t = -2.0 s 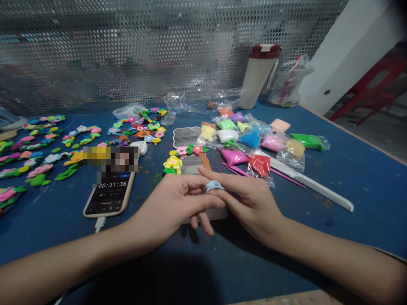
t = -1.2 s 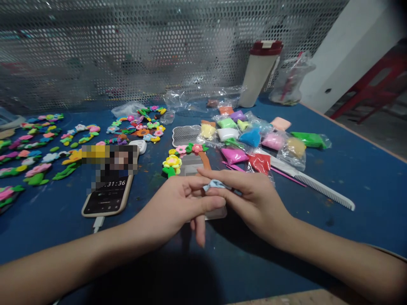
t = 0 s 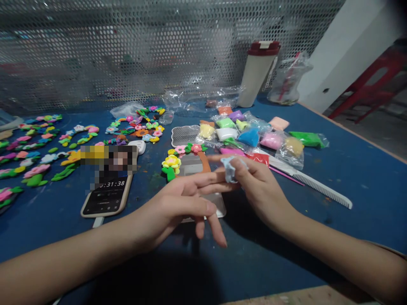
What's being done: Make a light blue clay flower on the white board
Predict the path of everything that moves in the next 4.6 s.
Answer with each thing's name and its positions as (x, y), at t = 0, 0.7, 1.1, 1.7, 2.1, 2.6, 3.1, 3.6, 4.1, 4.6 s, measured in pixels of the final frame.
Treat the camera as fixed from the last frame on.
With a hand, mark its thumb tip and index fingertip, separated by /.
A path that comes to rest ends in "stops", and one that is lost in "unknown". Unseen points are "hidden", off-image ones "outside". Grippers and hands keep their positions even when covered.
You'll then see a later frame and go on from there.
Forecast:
light blue clay lump: (231, 169) (221, 192) (213, 190) (192, 169) (205, 178) (190, 174) (176, 170) (190, 173) (196, 206) hidden
small pink clay piece: hidden (193, 210) (193, 210) (193, 210) (193, 210) (194, 210) (210, 185) (224, 165) hidden hidden
left hand: (223, 213)/(243, 181) (214, 176)/(213, 179) (211, 178)/(214, 178) (207, 169)/(211, 171) (211, 189)/(212, 157) (185, 140)/(183, 139) (184, 164)/(188, 158) (204, 178)/(199, 177) (212, 209)/(201, 221) (206, 204)/(196, 216)
right hand: (227, 161)/(216, 170) (210, 189)/(221, 174) (201, 203)/(211, 170) (203, 196)/(212, 150) (211, 186)/(204, 173) (197, 210)/(191, 205) (217, 174)/(211, 173) (218, 168)/(226, 169) (202, 151)/(207, 160) (180, 152)/(186, 154)

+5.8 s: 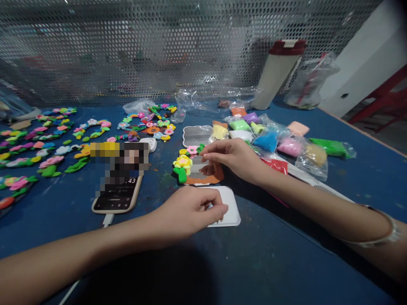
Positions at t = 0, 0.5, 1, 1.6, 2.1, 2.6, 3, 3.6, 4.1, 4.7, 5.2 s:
light blue clay lump: hidden hidden hidden (212, 172) (212, 170) (211, 184) (207, 181) (215, 179) (209, 175) (205, 177) (203, 176)
left hand: (226, 208)/(217, 223) (226, 209)/(216, 223) (229, 206)/(218, 218) (221, 175)/(209, 172) (224, 169)/(221, 177) (220, 191)/(220, 198) (222, 184)/(217, 191) (220, 172)/(216, 188) (222, 176)/(220, 183) (213, 166)/(214, 180) (219, 177)/(215, 188)
right hand: (204, 157)/(202, 160) (201, 167)/(200, 167) (208, 163)/(197, 162) (209, 196)/(199, 137) (216, 201)/(217, 168) (221, 191)/(218, 191) (227, 189)/(222, 198) (224, 182)/(224, 180) (226, 187)/(209, 168) (230, 172)/(235, 178) (228, 172)/(225, 174)

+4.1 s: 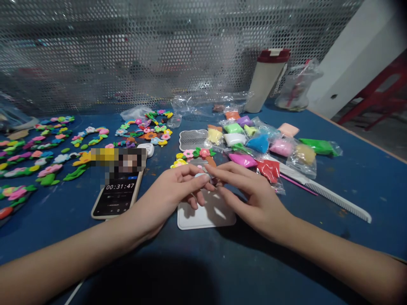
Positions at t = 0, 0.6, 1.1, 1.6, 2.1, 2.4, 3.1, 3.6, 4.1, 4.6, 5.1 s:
light blue clay lump: (202, 177) (199, 179) (197, 179) (200, 180) (197, 179) (197, 178) (205, 197) (196, 173) (200, 185) (191, 172) hidden
small light blue clay ball: hidden hidden hidden (228, 175) (223, 180) (221, 183) (215, 190) (217, 178) (214, 192) (226, 178) (221, 175)
left hand: (214, 177)/(213, 184) (206, 168)/(208, 181) (212, 178)/(209, 189) (204, 169)/(196, 189) (203, 169)/(196, 190) (203, 169)/(200, 188) (217, 185)/(208, 195) (199, 166)/(202, 176) (214, 188)/(208, 196) (203, 169)/(199, 183) (203, 173)/(199, 186)
right hand: (219, 187)/(202, 170) (221, 173)/(226, 179) (219, 174)/(217, 175) (219, 176)/(219, 178) (215, 180)/(213, 182) (216, 181)/(207, 182) (212, 194)/(211, 192) (216, 182)/(211, 176) (211, 197)/(214, 194) (215, 181)/(222, 185) (216, 177)/(214, 178)

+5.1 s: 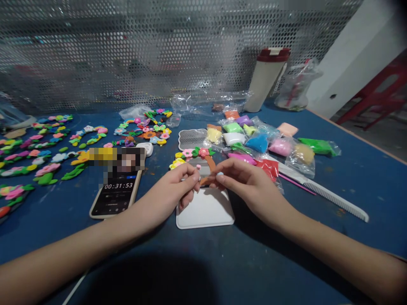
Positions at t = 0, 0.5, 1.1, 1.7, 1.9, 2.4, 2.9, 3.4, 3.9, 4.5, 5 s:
light blue clay lump: hidden hidden hidden (189, 179) (190, 172) (196, 180) (203, 189) (186, 164) (186, 165) hidden hidden
small light blue clay ball: (220, 175) (221, 180) (211, 187) (202, 193) stops
small light blue clay ball: hidden hidden hidden hidden hidden hidden hidden (225, 171) hidden hidden (219, 191)
left hand: (202, 172)/(198, 185) (204, 174)/(198, 192) (206, 176)/(197, 189) (196, 188)/(196, 180) (204, 175)/(202, 175) (219, 188)/(221, 207) (215, 193)/(222, 204) (202, 166)/(202, 164) (201, 163)/(203, 171) (204, 165)/(201, 179) (202, 165)/(201, 178)
right hand: (215, 177)/(213, 177) (213, 182)/(210, 183) (207, 196)/(206, 198) (212, 203)/(202, 192) (227, 197)/(212, 189) (209, 198)/(211, 190) (215, 191)/(210, 193) (222, 174)/(216, 171) (219, 174)/(215, 178) (216, 182)/(212, 181) (213, 193)/(215, 194)

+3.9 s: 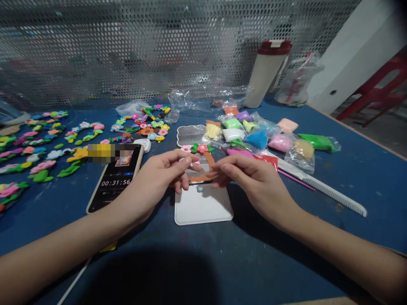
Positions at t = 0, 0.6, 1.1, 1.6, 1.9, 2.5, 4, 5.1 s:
light blue clay lump: (183, 160) hidden hidden hidden hidden (204, 177) (204, 177) (196, 181)
small light blue clay ball: hidden hidden (217, 187) (213, 192) (212, 196) stops
left hand: (198, 158)/(200, 167) (202, 161)/(199, 175) (200, 161)/(199, 174) (201, 161)/(203, 166) (199, 157)/(201, 169) (210, 179)/(208, 172) (212, 178)/(201, 178) (209, 187)/(209, 191)
right hand: (217, 170)/(213, 174) (214, 178)/(210, 177) (211, 189)/(213, 190) (211, 195)/(212, 196) (209, 205)/(209, 196) (214, 186)/(214, 173) (218, 171)/(215, 183) (212, 182)/(200, 181)

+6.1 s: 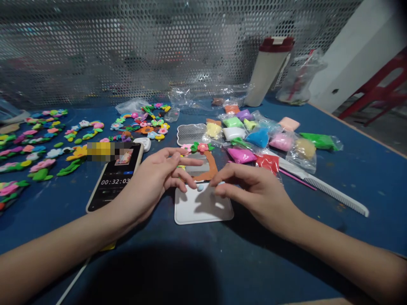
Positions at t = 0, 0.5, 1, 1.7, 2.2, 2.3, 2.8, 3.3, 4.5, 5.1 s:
light blue clay lump: hidden hidden hidden (176, 158) (178, 170) (179, 173) (185, 178) hidden (184, 186) (184, 186)
small light blue clay ball: (221, 185) hidden hidden (203, 207) stops
left hand: (189, 152)/(193, 156) (197, 157)/(190, 165) (194, 150)/(192, 161) (197, 157)/(196, 158) (178, 172)/(187, 169) (180, 175)/(185, 176) (185, 177)/(185, 183) (186, 185)/(189, 186) (190, 205)/(188, 212) (186, 224)/(204, 218)
right hand: (212, 185)/(209, 189) (207, 204)/(204, 204) (207, 209)/(200, 210) (207, 203)/(195, 199) (230, 160)/(217, 158) (232, 157)/(221, 157) (232, 163)/(220, 165) (232, 170)/(219, 171) (221, 177)/(211, 180) (218, 181)/(208, 184)

